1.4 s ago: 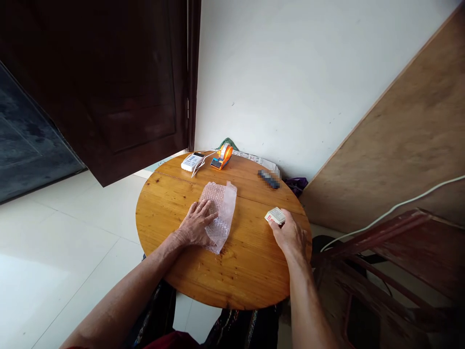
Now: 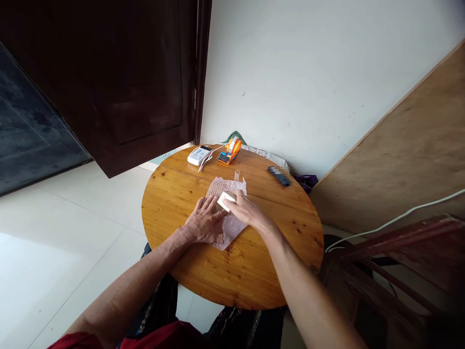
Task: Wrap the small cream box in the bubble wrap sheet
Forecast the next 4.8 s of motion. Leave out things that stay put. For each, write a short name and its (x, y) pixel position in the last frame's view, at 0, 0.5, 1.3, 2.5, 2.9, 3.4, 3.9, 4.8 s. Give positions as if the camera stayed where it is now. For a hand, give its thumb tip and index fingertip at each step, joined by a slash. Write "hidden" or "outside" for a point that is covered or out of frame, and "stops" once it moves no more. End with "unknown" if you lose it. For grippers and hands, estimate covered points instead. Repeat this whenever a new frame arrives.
pink bubble wrap sheet: (227, 214) (233, 221) (232, 223) (235, 203) (237, 203) (236, 203) (234, 199) (230, 198)
small cream box: (227, 201) (233, 209) (233, 211) (235, 210) (237, 211) (237, 214) hidden hidden
left hand: (225, 241)/(226, 210) (229, 242)/(223, 202) (229, 243)/(222, 203) (219, 214)/(220, 219) (232, 208)/(229, 201) (234, 208)/(229, 208) (232, 209)/(231, 205) (213, 208)/(209, 209)
right hand: (225, 201)/(229, 199) (233, 219)/(235, 199) (235, 219)/(235, 204) (245, 212)/(240, 204) (246, 212)/(246, 209) (249, 213)/(250, 208) (241, 217)/(236, 211) (227, 218)/(225, 212)

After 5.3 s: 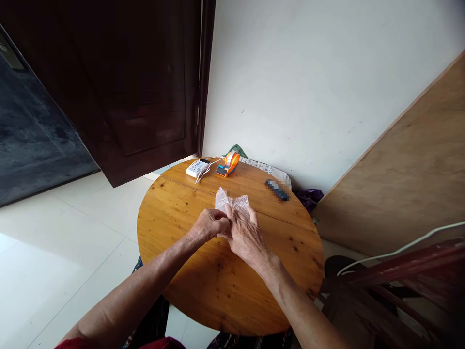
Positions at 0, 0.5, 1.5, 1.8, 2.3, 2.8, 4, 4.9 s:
pink bubble wrap sheet: (233, 207) (236, 216) (229, 209) (228, 209) (234, 215) (235, 220) (236, 216) (232, 224)
left hand: (224, 224)/(229, 224) (225, 225)/(226, 226) (229, 229)/(233, 221) (225, 226)/(224, 220) (228, 233)/(226, 228) (226, 236)/(229, 227) (230, 237)/(235, 231) (228, 235)/(226, 213)
right hand: (227, 228)/(222, 202) (255, 229)/(260, 222) (236, 221)/(237, 213) (230, 232)/(229, 210) (233, 238)/(235, 215) (243, 221)/(235, 221) (238, 211)/(241, 214) (235, 219)/(238, 218)

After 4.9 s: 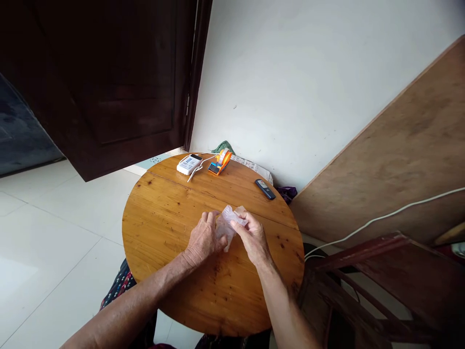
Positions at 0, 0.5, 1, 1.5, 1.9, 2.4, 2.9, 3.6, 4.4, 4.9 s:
pink bubble wrap sheet: (227, 225) (223, 237) (223, 236) (222, 228) (222, 227) (221, 230) (221, 228) (219, 224) stops
left hand: (222, 236)/(220, 214) (215, 244)/(225, 224) (224, 238)/(218, 236) (223, 228)/(222, 215) (224, 226)/(218, 207) (223, 226)/(219, 205) (220, 221)/(219, 205) (214, 230)/(217, 218) (216, 224)/(218, 217) (217, 223)/(218, 217)
right hand: (231, 221)/(234, 220) (229, 244)/(224, 242) (226, 237)/(224, 233) (224, 214)/(222, 218) (228, 214)/(221, 217) (226, 212)/(222, 218) (225, 213)/(223, 215) (225, 212)/(220, 212) (226, 213)/(220, 213) (227, 215)/(221, 216)

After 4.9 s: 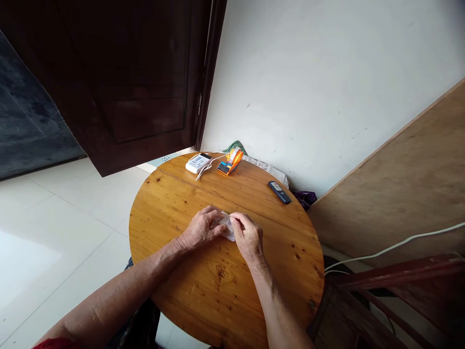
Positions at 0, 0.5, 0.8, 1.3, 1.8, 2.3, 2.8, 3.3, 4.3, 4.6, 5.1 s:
right hand: (235, 218)/(228, 218) (233, 220)/(227, 220) (228, 224)/(227, 225) (229, 223)/(226, 225) (250, 218)/(245, 219) (242, 217)/(239, 217) (232, 203)/(233, 214) (231, 208)/(230, 213) (231, 220)/(226, 223) (231, 223)/(225, 225) (242, 221)/(237, 222)

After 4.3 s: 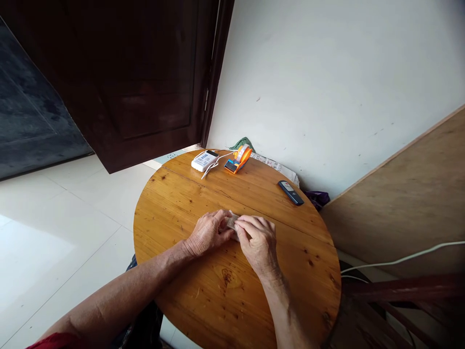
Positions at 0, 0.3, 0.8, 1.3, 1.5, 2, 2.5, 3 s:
right hand: (239, 222)/(234, 226) (239, 226)/(232, 228) (252, 224)/(245, 226) (250, 220)/(248, 212) (246, 217)/(246, 209) (239, 199)/(241, 194) (243, 216)/(240, 210) (240, 240)/(230, 224)

